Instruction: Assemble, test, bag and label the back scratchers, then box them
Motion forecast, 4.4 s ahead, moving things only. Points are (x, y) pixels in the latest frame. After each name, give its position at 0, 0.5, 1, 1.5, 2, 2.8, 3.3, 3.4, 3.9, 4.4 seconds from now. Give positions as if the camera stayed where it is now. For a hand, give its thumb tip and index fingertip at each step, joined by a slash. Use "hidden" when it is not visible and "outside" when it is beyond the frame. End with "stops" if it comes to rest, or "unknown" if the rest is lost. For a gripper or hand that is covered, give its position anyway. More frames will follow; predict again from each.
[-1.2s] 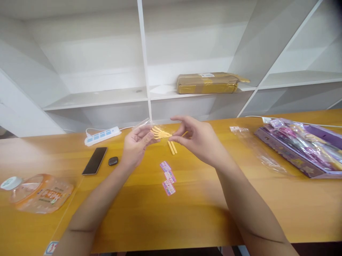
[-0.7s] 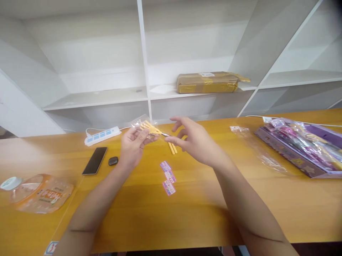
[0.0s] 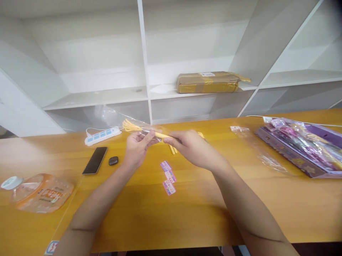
yellow back scratcher with handle: (154, 134) (148, 129) (136, 128) (136, 123) (141, 125) (145, 127) (142, 129) (142, 129) (142, 126) (144, 124)
clear plastic bag: (124, 122) (111, 119) (117, 120) (127, 118) (137, 120) (136, 121) (131, 121) (131, 121) (133, 118) (138, 117)
left hand: (155, 131)/(153, 132) (147, 126)/(147, 128) (155, 132)/(155, 132) (161, 137)/(159, 133) (159, 134)/(160, 132) (168, 146)/(164, 140) (167, 149)/(165, 142) (167, 149)/(165, 142) (164, 147)/(162, 138) (161, 143)/(163, 131)
right hand: (165, 138)/(175, 150) (178, 140)/(181, 149) (162, 140)/(172, 138) (160, 150)/(165, 134) (171, 145)/(169, 148) (166, 139)/(162, 138) (164, 140)/(170, 142) (164, 139)/(170, 144) (168, 134)/(175, 145) (165, 137)/(170, 144)

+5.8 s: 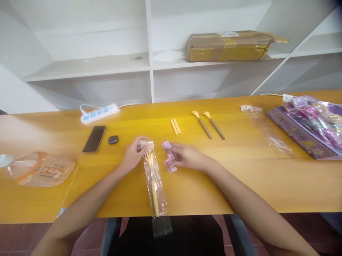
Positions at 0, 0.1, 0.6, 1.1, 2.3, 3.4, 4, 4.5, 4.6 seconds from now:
yellow back scratcher with handle: (153, 185) (154, 189) (157, 199) (158, 199) stops
clear plastic bag: (154, 186) (156, 190) (158, 197) (159, 197) stops
pink label card: (170, 166) (170, 165) (171, 159) (171, 154) (169, 152) (165, 154) stops
left hand: (150, 146)/(147, 138) (151, 149)/(150, 142) (149, 146)/(149, 144) (154, 151)/(157, 151) (146, 147)/(163, 148) stops
right hand: (169, 166)/(168, 155) (171, 170)/(167, 156) (171, 166)/(169, 155) (171, 149)/(170, 147) (171, 148)/(171, 145) (171, 151)/(166, 150) (172, 153)/(165, 150) (171, 155)/(166, 152) (171, 155)/(166, 153)

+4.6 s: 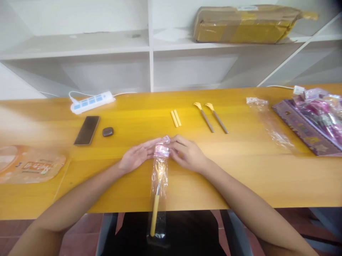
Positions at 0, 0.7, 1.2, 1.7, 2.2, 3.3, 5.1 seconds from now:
yellow back scratcher with handle: (157, 196) (158, 197) (157, 199) (156, 202) (155, 202) (154, 203) outside
clear plastic bag: (159, 193) (160, 193) (159, 195) (158, 198) (158, 198) (156, 198) (337, 107)
pink label card: (162, 151) (163, 152) (162, 154) (161, 157) (161, 158) (159, 158) (313, 91)
left hand: (145, 142)/(163, 139) (146, 143)/(163, 140) (160, 160)/(164, 147) (160, 162)/(164, 153) (159, 157)/(162, 153) (159, 160)/(159, 155) (152, 147)/(158, 154)
right hand: (171, 150)/(165, 148) (170, 145)/(168, 145) (169, 151)/(164, 150) (167, 157)/(163, 155) (167, 162)/(162, 158) (169, 163)/(165, 163) outside

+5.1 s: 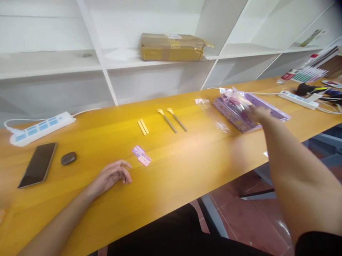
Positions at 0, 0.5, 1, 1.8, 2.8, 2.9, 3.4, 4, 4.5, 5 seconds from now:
yellow back scratcher with handle: (243, 104) (245, 115) stops
clear plastic bag: (242, 102) (247, 111) (247, 111) (247, 111) hidden hidden hidden hidden hidden hidden
metal back scratcher with yellow claw: (178, 120) (178, 120) (177, 112) (135, 135) (148, 145) (148, 145) (150, 147) (150, 147) (150, 148) (148, 149)
yellow handle sleeve: (145, 126) (145, 126) (145, 126) (139, 149) (129, 166) (129, 166) (130, 168) stops
left hand: (121, 165)/(130, 169) (124, 168)/(130, 172) (123, 171)/(131, 175) (126, 171)/(132, 167) (128, 171)/(134, 174) stops
right hand: (249, 104)/(253, 104) (217, 104)/(215, 106) (172, 115)/(176, 113) (134, 140)/(139, 144) (152, 137)/(149, 145) (151, 138)/(149, 145) (150, 141)/(149, 149) (149, 144)/(146, 152) (146, 147)/(141, 158) (142, 149)/(136, 161)

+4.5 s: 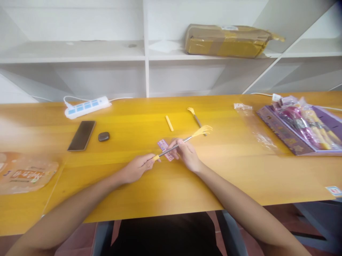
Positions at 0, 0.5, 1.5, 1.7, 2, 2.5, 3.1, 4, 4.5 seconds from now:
metal back scratcher with yellow claw: (183, 142) (178, 143) (178, 142) (178, 143) (177, 144) (175, 146) (171, 149) (169, 153) (163, 149)
yellow handle sleeve: (154, 159) (154, 158) (154, 157) (155, 157) (154, 158) (155, 158) (155, 158) (155, 159) (149, 154)
left hand: (155, 160)/(159, 164) (155, 159)/(158, 164) (155, 158)/(157, 164) (155, 158)/(157, 164) (155, 159)/(157, 164) (156, 159)/(158, 165) (157, 159)/(159, 165) (157, 160)/(158, 166) (150, 156)/(149, 160)
right hand: (178, 140)/(169, 149) (173, 141)/(163, 151) (193, 126)/(184, 136) (192, 127)/(183, 137) (191, 129)/(182, 140) (187, 133)/(178, 144) (180, 137)/(172, 148) (176, 141)/(168, 152) (173, 143)/(169, 143)

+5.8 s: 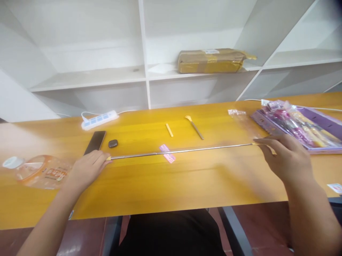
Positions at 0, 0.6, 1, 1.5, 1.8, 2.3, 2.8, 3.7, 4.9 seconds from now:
metal back scratcher with yellow claw: (187, 150) (185, 154) (179, 155) (166, 158) (161, 162) (160, 167) (158, 166) (182, 153) (180, 152)
yellow handle sleeve: (108, 159) (110, 161) (116, 159) (126, 161) (131, 163) (136, 166) (135, 165) (105, 154) (114, 154)
left hand: (108, 159)/(108, 159) (101, 157)/(104, 163) (107, 157)/(109, 162) (129, 160)/(131, 164) (134, 163)/(138, 166) (141, 165)/(144, 169) (141, 164)/(143, 168) (103, 146)/(99, 157) (109, 154)/(109, 158)
right hand: (255, 142)/(254, 143) (262, 150)/(253, 146) (243, 153)/(235, 152) (199, 157)/(186, 155) (184, 162)/(170, 159) (173, 169)/(164, 168) (170, 169)/(164, 168) (259, 152)/(249, 152) (249, 152)/(238, 151)

